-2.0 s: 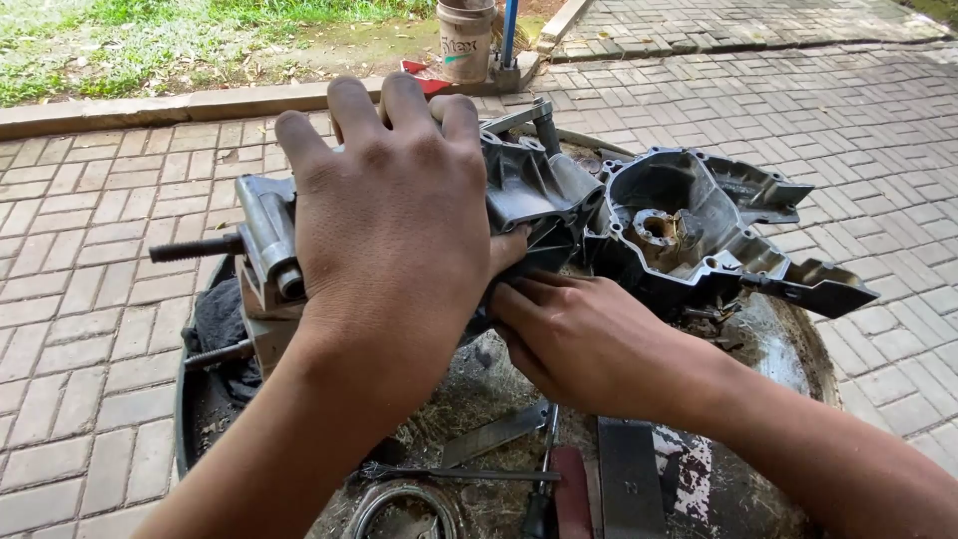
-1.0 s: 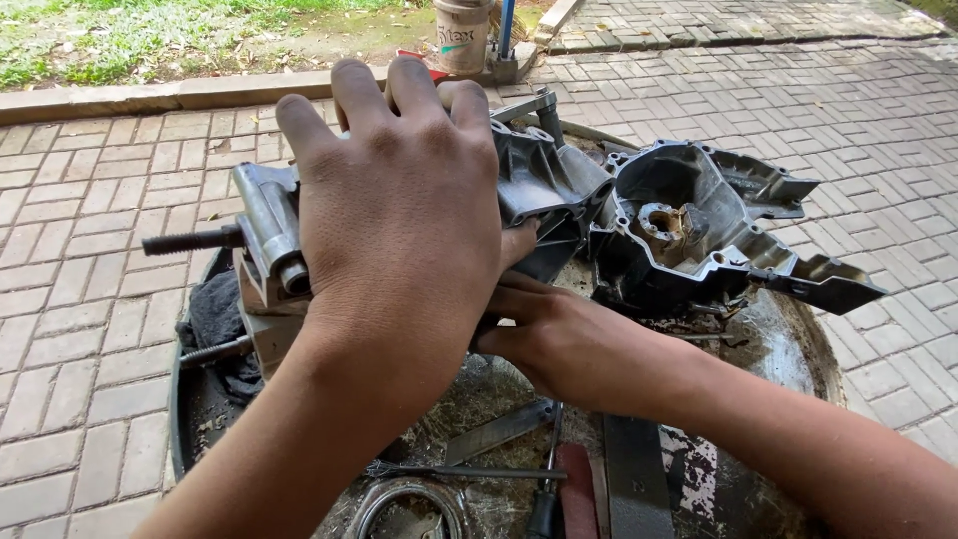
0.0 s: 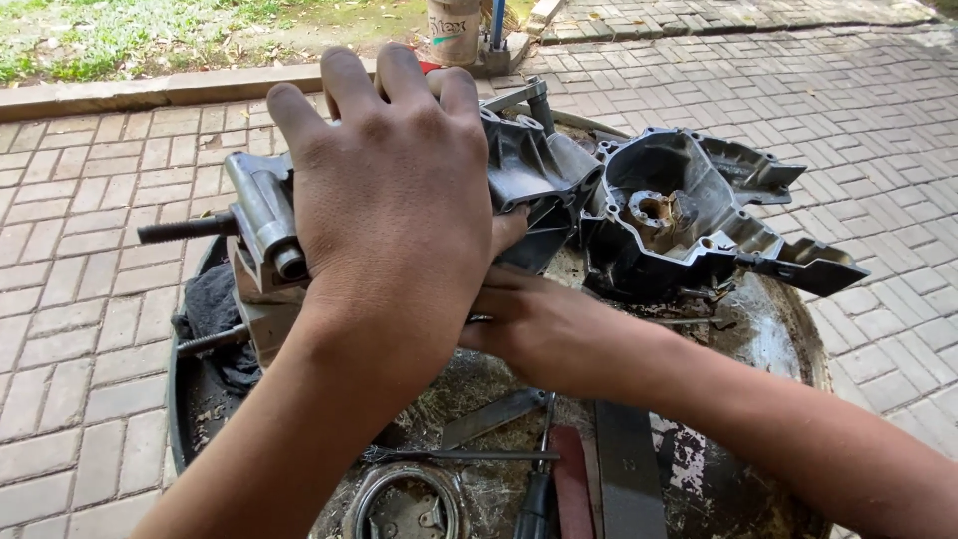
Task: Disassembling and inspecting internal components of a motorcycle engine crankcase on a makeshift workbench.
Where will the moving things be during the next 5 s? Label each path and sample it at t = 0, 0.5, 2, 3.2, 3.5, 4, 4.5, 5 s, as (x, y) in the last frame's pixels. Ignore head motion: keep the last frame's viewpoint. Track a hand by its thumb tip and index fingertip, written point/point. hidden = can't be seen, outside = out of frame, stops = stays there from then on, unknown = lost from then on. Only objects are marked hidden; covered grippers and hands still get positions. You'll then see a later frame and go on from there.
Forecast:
right hand: (482, 344)/(443, 341) (483, 336)/(459, 339) (483, 349)/(445, 346) (487, 339)/(454, 335) (467, 345)/(470, 347) (486, 348)/(483, 342) (490, 358)/(470, 351) (481, 347)/(469, 348)

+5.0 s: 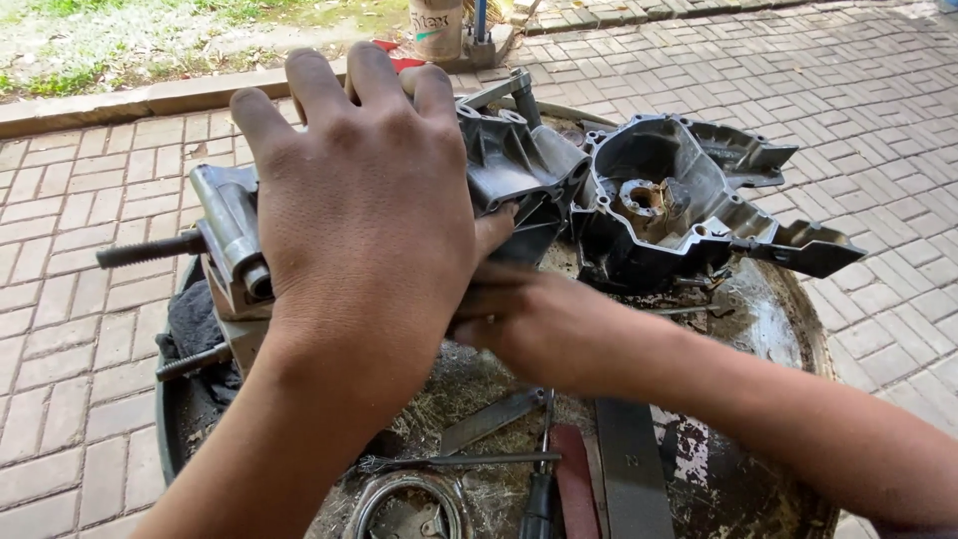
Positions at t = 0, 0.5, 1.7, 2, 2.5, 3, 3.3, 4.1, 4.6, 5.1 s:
left hand: (511, 218)/(397, 95) (511, 222)/(392, 91) (512, 221)/(395, 86) (507, 218)/(396, 95) (515, 220)/(396, 90) (520, 221)/(386, 110) (517, 218)/(388, 99) (518, 226)/(397, 88) (517, 228)/(404, 73) (514, 228)/(397, 86)
right hand: (471, 349)/(460, 350) (477, 363)/(463, 358) (474, 385)/(450, 384) (470, 353)/(469, 348) (477, 352)/(466, 351) (455, 356)/(453, 359) (443, 357)/(431, 360) (459, 356)/(428, 360) (446, 371)/(449, 366) (446, 367)/(436, 367)

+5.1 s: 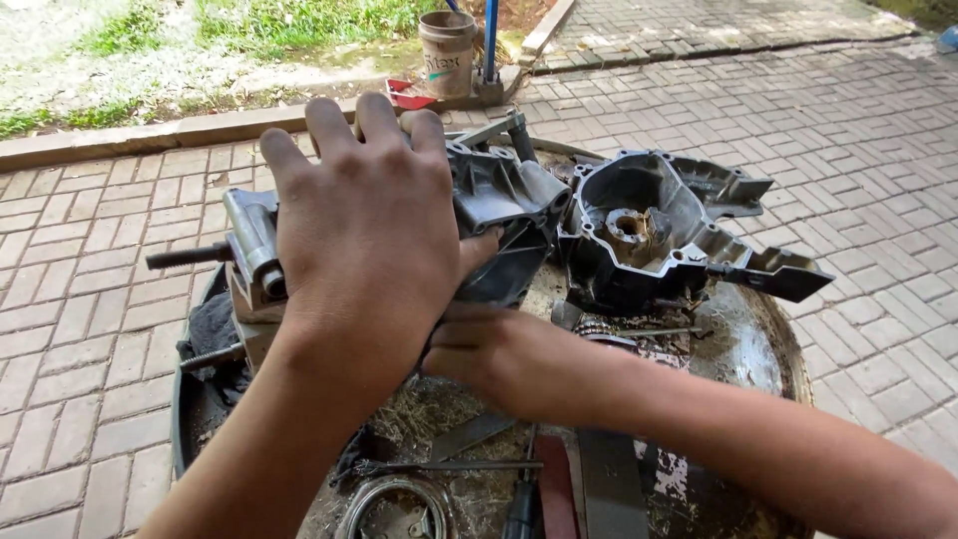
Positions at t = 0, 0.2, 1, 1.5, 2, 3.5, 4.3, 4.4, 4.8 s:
right hand: (436, 374)/(427, 374) (458, 367)/(422, 371) (446, 355)/(416, 356) (433, 351)/(417, 340) (442, 371)/(438, 365) (478, 376)/(480, 366) (480, 373)/(469, 355) (486, 379)/(476, 363) (484, 360)/(465, 349)

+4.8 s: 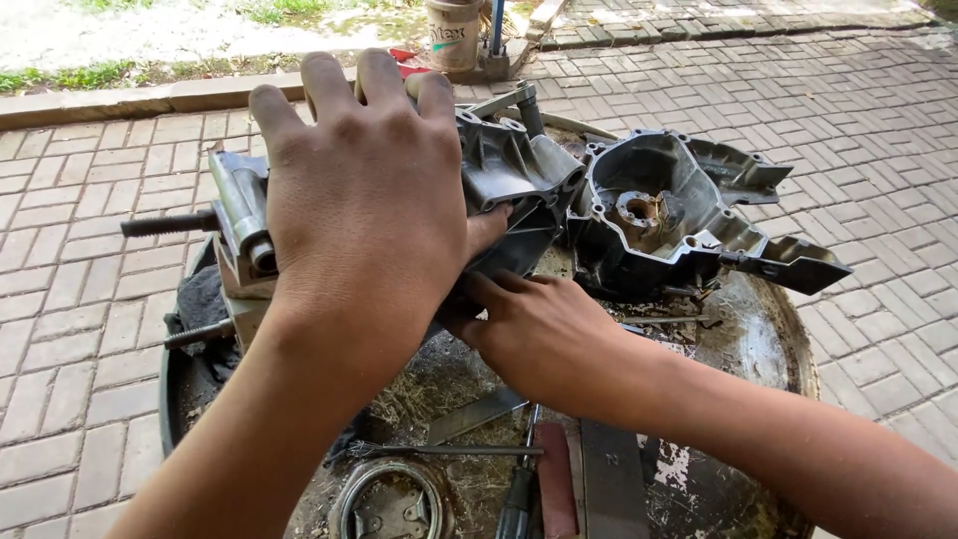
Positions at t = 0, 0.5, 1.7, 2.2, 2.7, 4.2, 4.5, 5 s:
right hand: (485, 339)/(465, 328) (464, 339)/(466, 333) (462, 353)/(470, 349) (459, 357)/(466, 347) (458, 348)/(467, 344) (476, 346)/(415, 335) (465, 345)/(431, 337) (447, 353)/(443, 346)

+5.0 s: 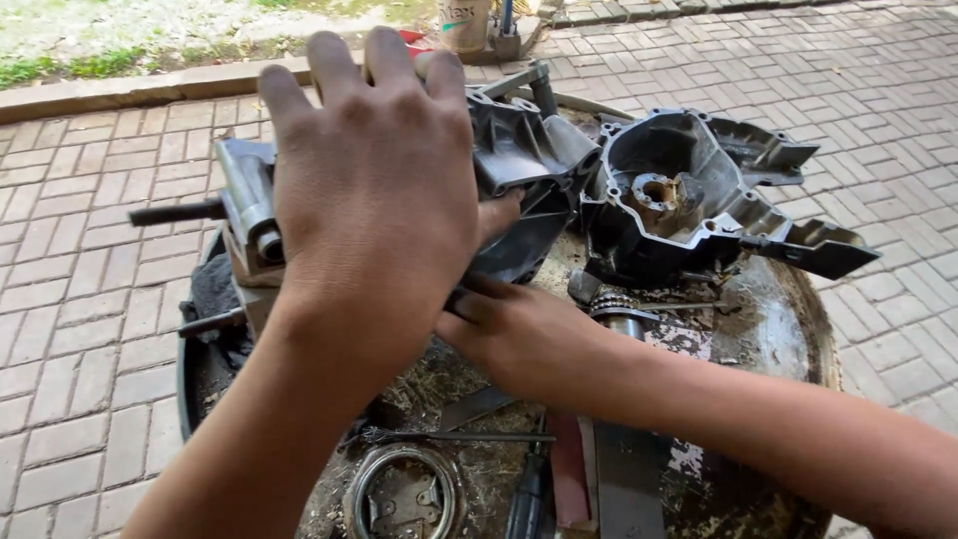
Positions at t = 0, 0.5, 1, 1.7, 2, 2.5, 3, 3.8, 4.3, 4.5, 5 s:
crankcase half with studs and bearings: (493, 174) (493, 171) (491, 174) (492, 175) (492, 177) (493, 175) (490, 174) (391, 199) (394, 195) (395, 195) (427, 215)
thin flat metal scraper blade: (476, 407) (476, 407) (476, 407) (476, 407) (476, 407) (476, 407) (476, 407) (476, 407) (480, 394) (505, 374) (465, 260)
left hand: (522, 206)/(413, 68) (523, 204)/(410, 76) (521, 206)/(416, 62) (526, 210)/(410, 85) (523, 209)/(415, 73) (524, 206)/(413, 75) (524, 207)/(410, 84) (440, 129)/(351, 56) (452, 134)/(327, 121) (455, 136)/(334, 110) (495, 163)/(371, 125)
right hand: (458, 342)/(454, 335) (476, 359)/(478, 363) (465, 351)/(480, 347) (463, 364)/(468, 370) (459, 355)/(464, 351) (464, 352)/(472, 363) (508, 321)/(494, 322) (498, 367)/(503, 347) (512, 396)/(522, 386) (516, 391)/(525, 386) (475, 294)/(458, 283)

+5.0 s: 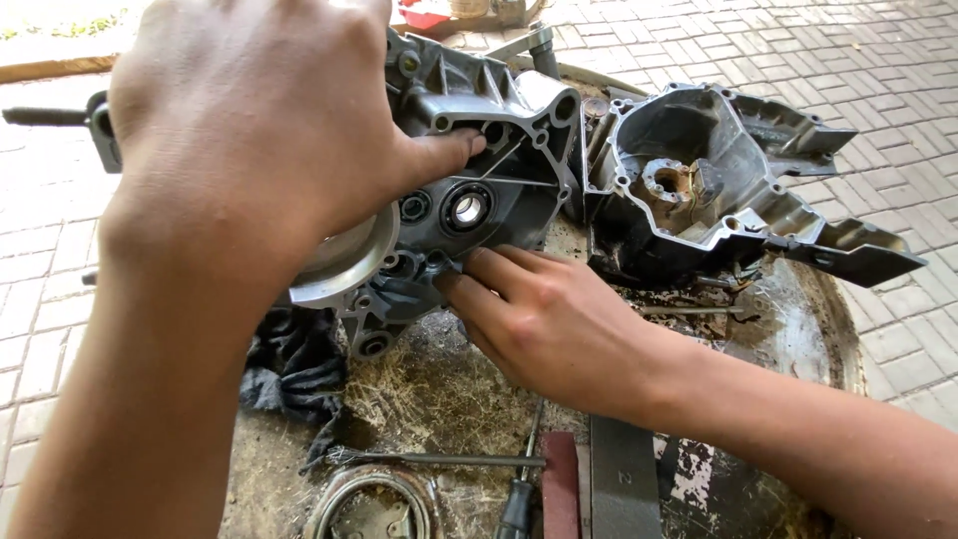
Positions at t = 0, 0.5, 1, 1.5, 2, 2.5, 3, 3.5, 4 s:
crankcase half with studs and bearings: (404, 207) (425, 228) (438, 235) (441, 243) (439, 239) (436, 244) stops
left hand: (487, 145)/(335, 95) (503, 175)/(374, 16) (507, 177)/(375, 15) (507, 187)/(373, 20) (500, 182)/(380, 30) (501, 173)/(388, 59) (503, 178)/(392, 51) (497, 171)/(395, 47) (501, 177)/(390, 38)
right hand: (459, 301)/(440, 288) (462, 306)/(438, 293) (441, 304)/(434, 289) (447, 305)/(432, 293) (452, 297)/(428, 293) (448, 301)/(424, 296) (440, 311)/(433, 308) (441, 308)/(430, 302) (435, 307)/(435, 310)

